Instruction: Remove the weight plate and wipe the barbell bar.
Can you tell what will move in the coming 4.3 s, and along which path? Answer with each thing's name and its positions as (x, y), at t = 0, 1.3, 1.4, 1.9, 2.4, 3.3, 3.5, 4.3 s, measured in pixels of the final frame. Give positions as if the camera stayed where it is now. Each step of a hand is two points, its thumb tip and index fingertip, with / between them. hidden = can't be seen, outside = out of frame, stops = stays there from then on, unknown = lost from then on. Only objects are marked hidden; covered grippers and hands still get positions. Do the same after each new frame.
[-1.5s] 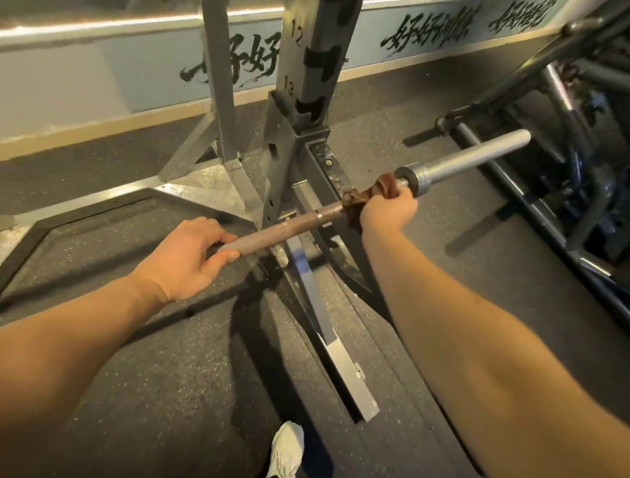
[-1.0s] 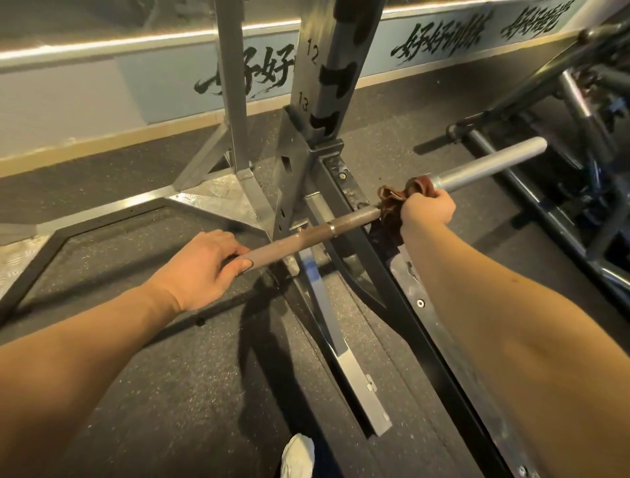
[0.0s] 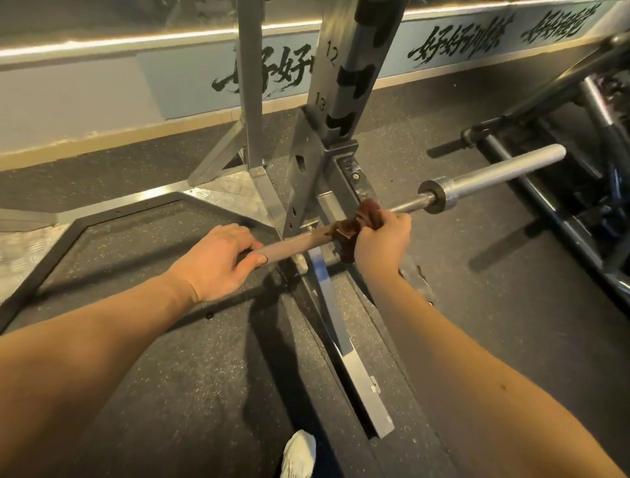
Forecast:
reddish-brown cloth: (354, 229) (203, 321) (238, 303) (271, 291) (159, 245) (219, 320) (228, 320) (223, 323)
left hand: (265, 252)/(264, 254) (155, 350)/(134, 342) (155, 351)/(135, 341) (127, 358)/(108, 346) (129, 357)/(104, 353) (210, 338)/(205, 306) (239, 332)/(224, 294) (218, 338)/(215, 292)
right hand: (374, 222)/(380, 214) (190, 306)/(208, 308) (237, 294)/(238, 297) (268, 283)/(271, 284) (191, 238)/(165, 232) (229, 319)/(229, 284) (263, 318)/(265, 305) (265, 322)/(257, 289)

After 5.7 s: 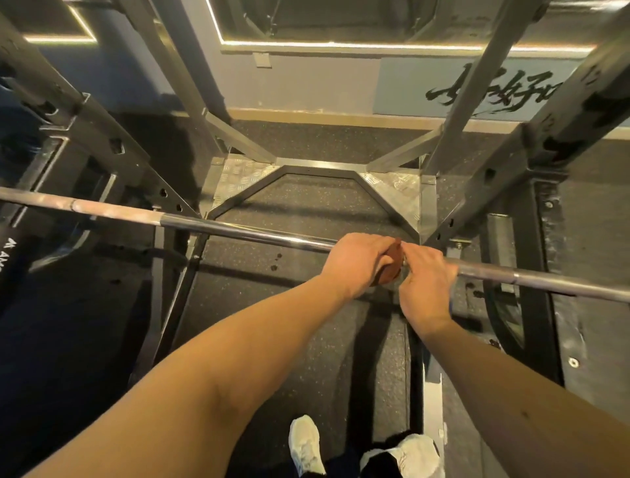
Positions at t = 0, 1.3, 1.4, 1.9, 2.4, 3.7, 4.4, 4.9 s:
reddish-brown cloth: (388, 262) (190, 252) (189, 251) (320, 273) (295, 279) (343, 290) (374, 288) (291, 273)
left hand: (396, 257)/(394, 246) (194, 247)/(198, 244) (186, 242)/(191, 244) (315, 286)/(324, 260) (273, 267)/(287, 259) (330, 280)/(327, 276) (391, 288)/(389, 254) (302, 276)/(305, 262)
right hand: (412, 270)/(399, 250) (387, 298)/(390, 267) (377, 292)/(382, 262) (384, 295)/(383, 281) (328, 286)/(327, 267) (357, 289)/(363, 269) (410, 293)/(412, 272) (380, 296)/(390, 271)

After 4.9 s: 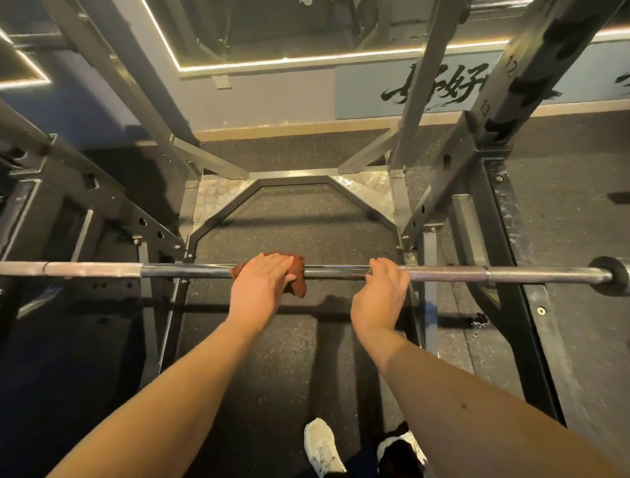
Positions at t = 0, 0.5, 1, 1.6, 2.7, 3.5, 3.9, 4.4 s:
reddish-brown cloth: (283, 274) (189, 271) (359, 272) (364, 281) (288, 280) (180, 279) (258, 279) (365, 280)
left hand: (294, 275)/(294, 263) (191, 266)/(197, 262) (378, 270)/(376, 260) (379, 280)/(376, 259) (289, 270)/(294, 269) (184, 268)/(188, 269) (262, 267)/(267, 273) (393, 284)/(400, 267)
right hand: (368, 282)/(373, 258) (372, 280)/(378, 253) (405, 277)/(403, 252) (407, 284)/(408, 274) (387, 287)/(393, 266) (386, 292)/(385, 268) (387, 290)/(384, 270) (409, 277)/(405, 260)

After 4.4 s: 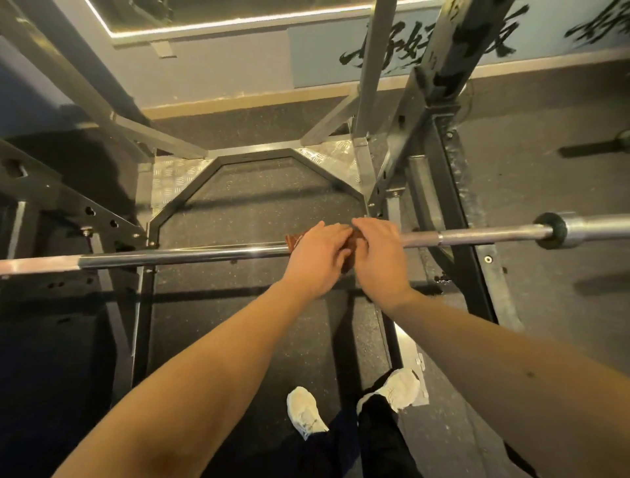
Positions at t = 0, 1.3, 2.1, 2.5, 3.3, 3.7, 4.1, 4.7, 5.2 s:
reddish-brown cloth: (320, 246) (297, 250) (172, 266) (105, 268) (65, 251) (81, 243) (74, 256) (75, 263) (67, 261)
steel barbell: (212, 253) (212, 253) (212, 253) (212, 253) (212, 253) (212, 253) (204, 255) (204, 255) (199, 255)
left hand: (346, 247)/(354, 230) (257, 259)/(248, 248) (116, 258)/(105, 252) (69, 264)/(61, 255) (26, 269)/(25, 262) (29, 270)/(30, 259) (23, 270)/(19, 261) (28, 265)/(22, 261) (30, 264)/(16, 263)
right hand: (361, 238)/(356, 222) (286, 256)/(279, 228) (175, 256)/(177, 250) (98, 254)/(113, 257) (67, 223)/(69, 219) (79, 228)/(82, 233) (74, 255)/(76, 253) (76, 256)/(68, 260) (64, 251)/(60, 260)

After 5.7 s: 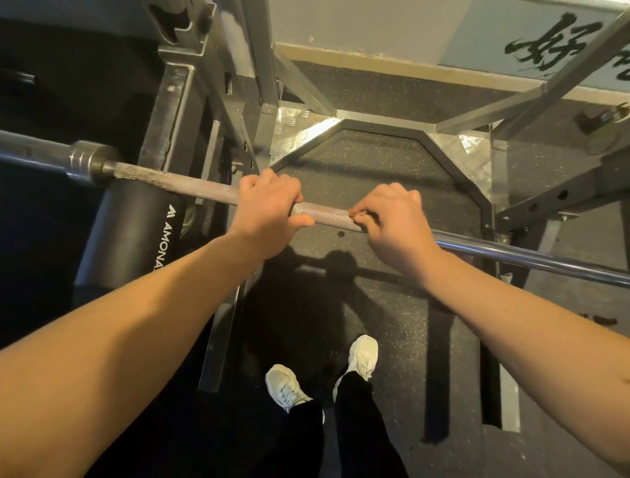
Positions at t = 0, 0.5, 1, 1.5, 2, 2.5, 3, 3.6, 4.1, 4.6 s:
reddish-brown cloth: (360, 218) (355, 220) (357, 222) (331, 218) (324, 214) (325, 217) (319, 211) (318, 216) (334, 213) (315, 215)
steel barbell: (492, 250) (491, 252) (495, 252) (471, 248) (458, 244) (454, 243) (448, 237) (444, 241) (442, 240) (437, 241)
left hand: (316, 212)/(296, 205) (309, 222)/(287, 213) (286, 211)/(279, 182) (280, 205)/(271, 191) (279, 204)/(272, 191) (277, 199)/(271, 196) (278, 192)/(275, 176) (271, 206)/(264, 192) stops
right hand: (361, 211)/(350, 214) (368, 227)/(351, 217) (369, 228)/(354, 220) (342, 225)/(327, 218) (332, 220)/(319, 210) (332, 224)/(321, 212) (328, 219)/(317, 209) (330, 224)/(317, 212) (326, 231)/(313, 221) (322, 221)/(312, 216)

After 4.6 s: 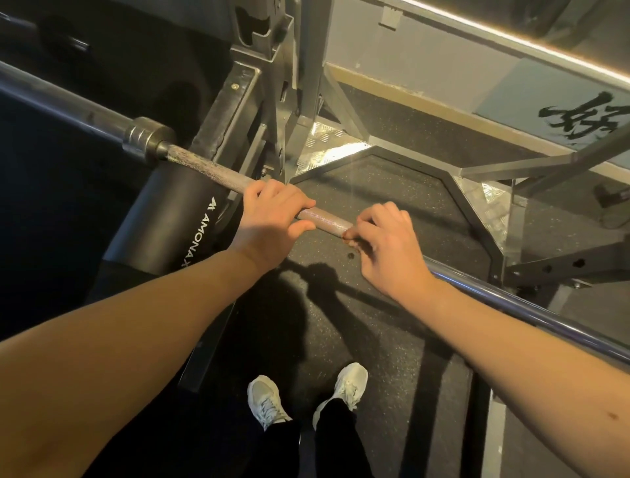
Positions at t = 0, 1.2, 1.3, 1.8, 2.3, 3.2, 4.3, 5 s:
reddish-brown cloth: (354, 237) (355, 223) (355, 225) (381, 247) (330, 215) (317, 217) (285, 209) (311, 206)
steel barbell: (472, 288) (504, 299) (504, 299) (504, 299) (504, 299) (504, 299) (504, 299) hidden
left hand: (312, 221)/(307, 202) (310, 221)/(305, 202) (310, 219)/(305, 202) (314, 223)/(304, 203) (292, 218)/(294, 184) (241, 188)/(231, 174) (241, 187)/(228, 168) (241, 189)/(228, 169)
right hand: (360, 244)/(351, 237) (335, 238)/(328, 234) (332, 239)/(324, 233) (381, 261)/(373, 248) (326, 206)/(323, 199) (324, 223)/(321, 212) (291, 219)/(285, 204) (308, 200)/(305, 203)

